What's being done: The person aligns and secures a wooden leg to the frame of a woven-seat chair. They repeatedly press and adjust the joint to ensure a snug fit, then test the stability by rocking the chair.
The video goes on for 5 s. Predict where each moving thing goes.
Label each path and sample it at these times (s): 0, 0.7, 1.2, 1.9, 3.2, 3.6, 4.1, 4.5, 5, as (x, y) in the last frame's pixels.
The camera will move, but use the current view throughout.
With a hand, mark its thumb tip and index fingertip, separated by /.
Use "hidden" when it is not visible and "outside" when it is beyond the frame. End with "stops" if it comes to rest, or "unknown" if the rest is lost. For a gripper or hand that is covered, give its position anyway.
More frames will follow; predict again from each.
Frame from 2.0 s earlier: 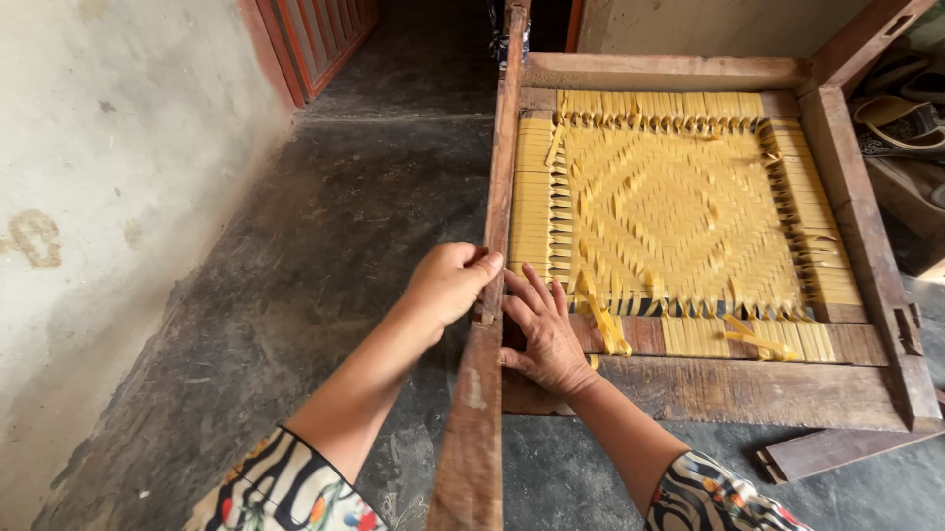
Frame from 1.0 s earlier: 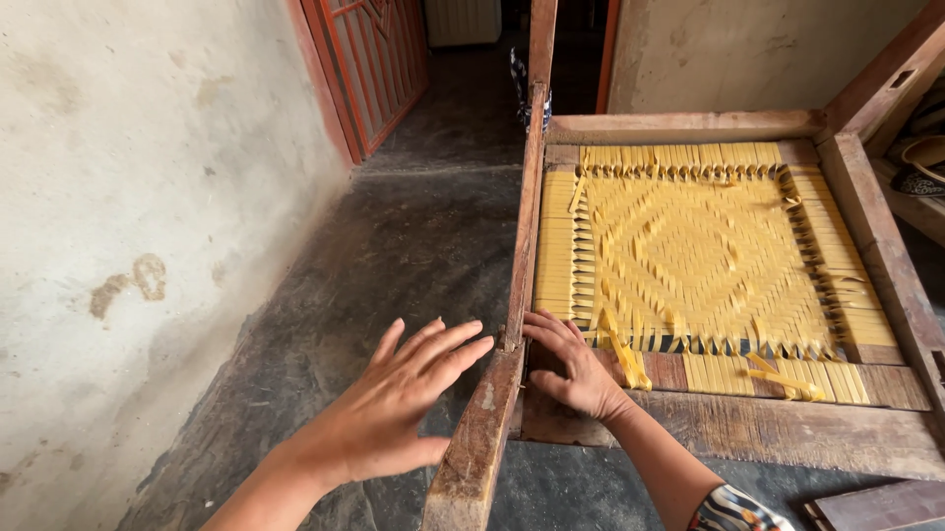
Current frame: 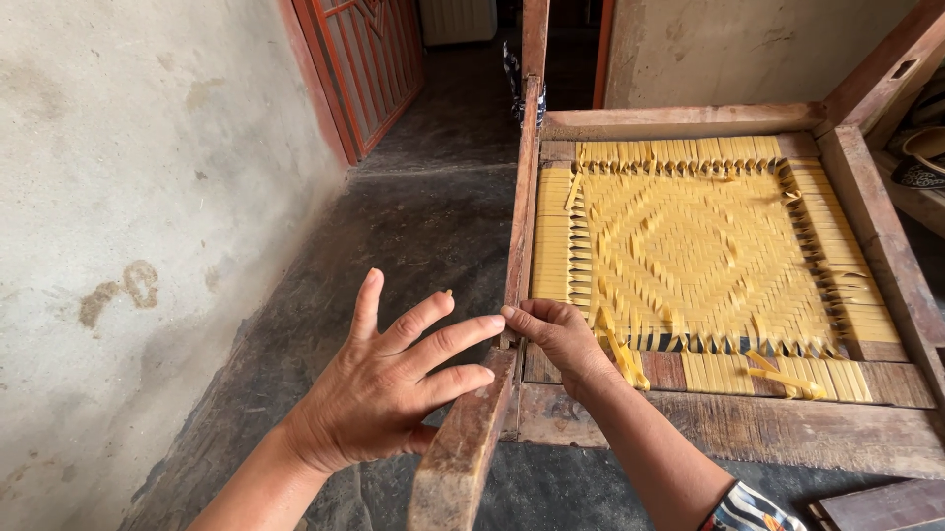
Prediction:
thick wooden chair leg: (470, 434) (470, 423) (468, 423) (462, 434) (473, 430) (475, 432) (445, 431) (452, 434) (458, 440)
left hand: (480, 449)/(486, 391) (464, 441)/(482, 380) (481, 434)/(480, 384) (492, 438)/(477, 387) (491, 440)/(486, 375) (479, 432)/(484, 384) (469, 441)/(467, 380) (473, 437)/(469, 382) (476, 434)/(474, 388)
right hand: (507, 310)/(504, 323) (510, 306)/(503, 317) (508, 308)/(505, 318) (509, 303)/(506, 313) (513, 303)/(507, 311) (513, 303)/(504, 309) (499, 398)/(531, 319) (496, 426)/(527, 337) (491, 429)/(524, 340)

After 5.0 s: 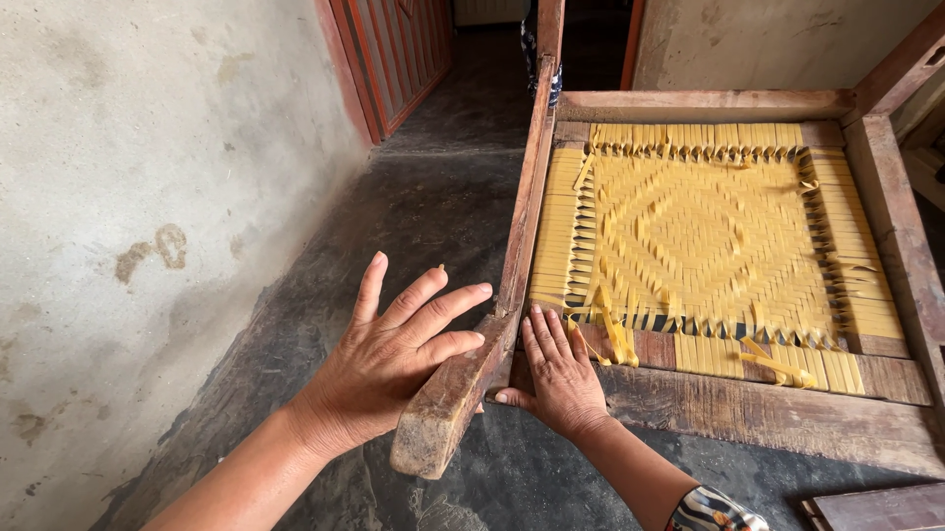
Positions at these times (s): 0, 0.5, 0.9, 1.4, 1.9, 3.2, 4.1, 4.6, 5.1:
thick wooden chair leg: (456, 394) (444, 395) (435, 393) (428, 389) (436, 387) (431, 386) (436, 369) stops
left hand: (475, 394)/(475, 351) (466, 384)/(465, 352) (454, 386)/(458, 352) (454, 395)/(452, 351) (463, 385)/(460, 349) (453, 387)/(453, 348) (458, 407)/(451, 345) (462, 413)/(452, 350) (465, 416)/(454, 349)
right hand: (494, 401)/(530, 318) (493, 402)/(528, 319) (493, 404)/(528, 319) (490, 405)/(526, 319) (490, 406)/(524, 318) (491, 401)/(523, 320) (505, 274)/(504, 288) (505, 272)/(506, 285) (499, 295)/(492, 251)

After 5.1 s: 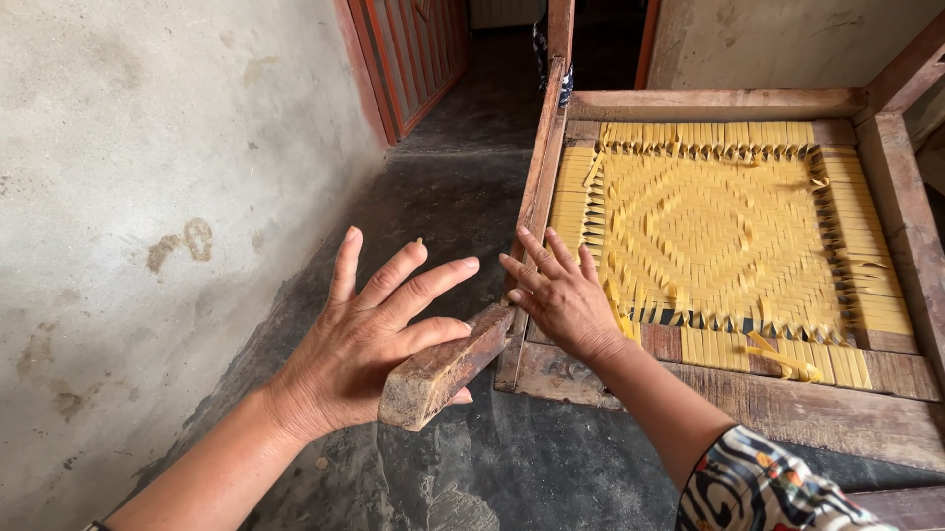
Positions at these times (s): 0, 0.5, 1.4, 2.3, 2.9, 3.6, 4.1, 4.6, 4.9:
thick wooden chair leg: (444, 367) (444, 368) (447, 365) (440, 369) (440, 373) (448, 372) (440, 363) (447, 363) (511, 306)
left hand: (470, 409)/(461, 345) (467, 417)/(451, 351) (468, 410)/(456, 345) (463, 412)/(451, 350) (470, 418)/(454, 352) (460, 397)/(454, 347) (447, 383)/(449, 340) (450, 385)/(450, 338) (425, 319)/(430, 300)
right hand: (507, 296)/(502, 253) (511, 297)/(497, 259) (520, 340)/(523, 334) (515, 344)/(515, 342) (514, 343)/(512, 340) (527, 402)/(546, 327) (528, 401)/(547, 328) (530, 400)/(548, 324) (536, 389)/(549, 318)

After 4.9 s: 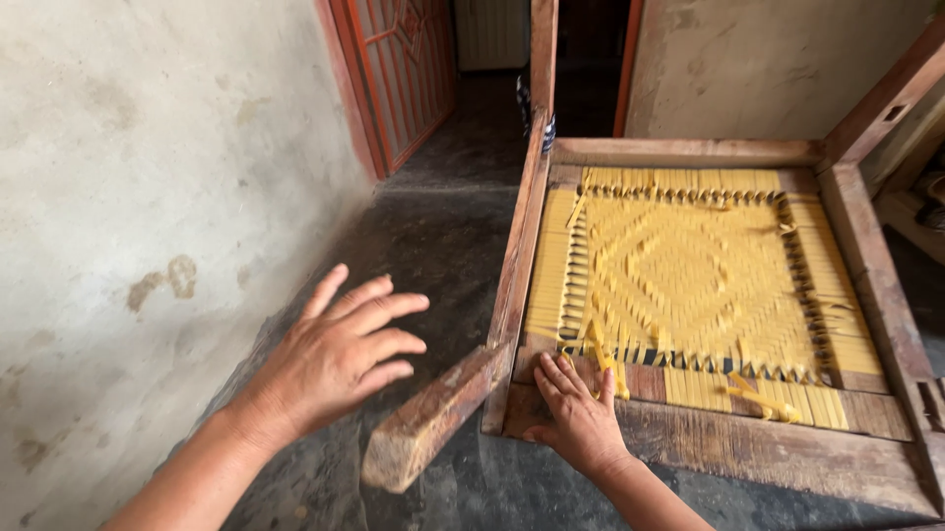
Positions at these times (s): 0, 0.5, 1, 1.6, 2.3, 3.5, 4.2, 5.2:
thin wooden crossbar: (518, 226) (518, 226) (535, 231) (530, 229) (538, 231) stops
left hand: (414, 376)/(419, 356) (528, 299)/(501, 287) (535, 299)/(509, 315) (543, 295)/(515, 307) (545, 304)/(524, 315) (544, 313)/(528, 323) (542, 310)/(528, 312) (503, 300)/(493, 284)
right hand: (526, 438)/(538, 364) (535, 411)/(554, 345) (540, 412)/(559, 355) (546, 392)/(560, 347) (542, 263)/(541, 264) (537, 262)/(534, 261) (537, 264)/(539, 261) (596, 251)/(515, 265)

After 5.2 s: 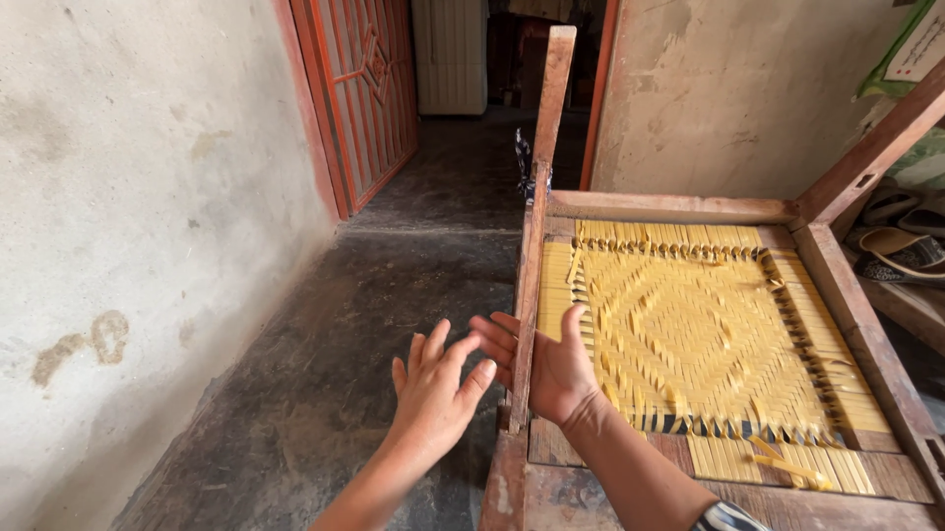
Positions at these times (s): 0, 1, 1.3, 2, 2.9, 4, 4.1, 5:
left hand: (491, 365)/(476, 342) (472, 367)/(455, 343) (470, 367)/(454, 346) (467, 369)/(449, 348) (466, 371)/(449, 351) (464, 376)/(449, 355) (464, 376)/(449, 356) (465, 384)/(448, 360)
right hand: (588, 309)/(498, 319) (592, 312)/(498, 323) (602, 313)/(506, 324) (597, 317)/(503, 332) (594, 322)/(504, 338) (608, 321)/(510, 337) (602, 321)/(523, 338) (594, 321)/(513, 337)

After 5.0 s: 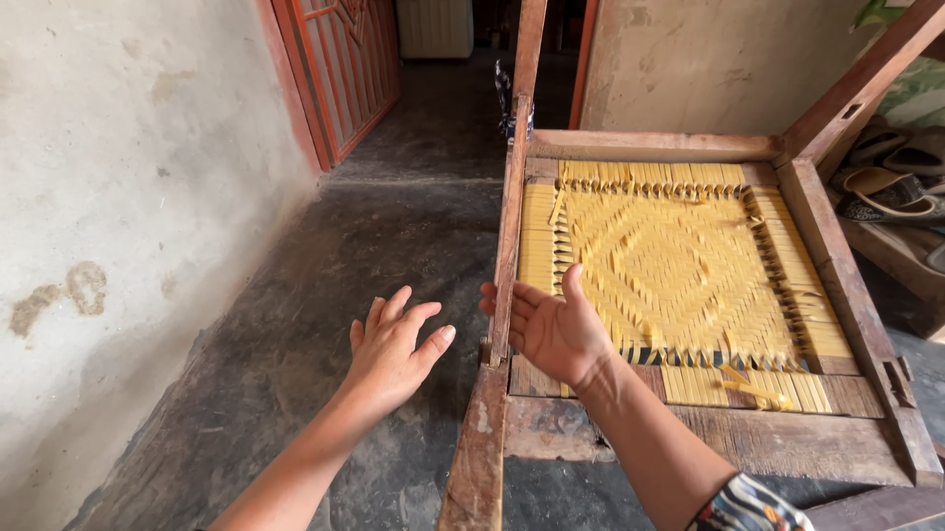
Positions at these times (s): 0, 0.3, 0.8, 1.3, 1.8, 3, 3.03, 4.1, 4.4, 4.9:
left hand: (450, 332)/(434, 310) (451, 333)/(436, 312) (448, 338)/(433, 314) (449, 333)/(434, 310) (448, 331)/(432, 310) (476, 331)/(465, 319) (479, 330)/(467, 319) (493, 329)/(478, 353) (489, 330)/(479, 341) (471, 354)/(464, 343)
right hand: (583, 268)/(500, 286) (570, 253)/(506, 281) (580, 260)/(497, 280) (510, 289)/(539, 237) (438, 298)/(474, 219) (526, 395)/(506, 327) (520, 398)/(504, 331) (482, 406)/(493, 344) (481, 407)/(496, 343) (473, 406)/(489, 344)

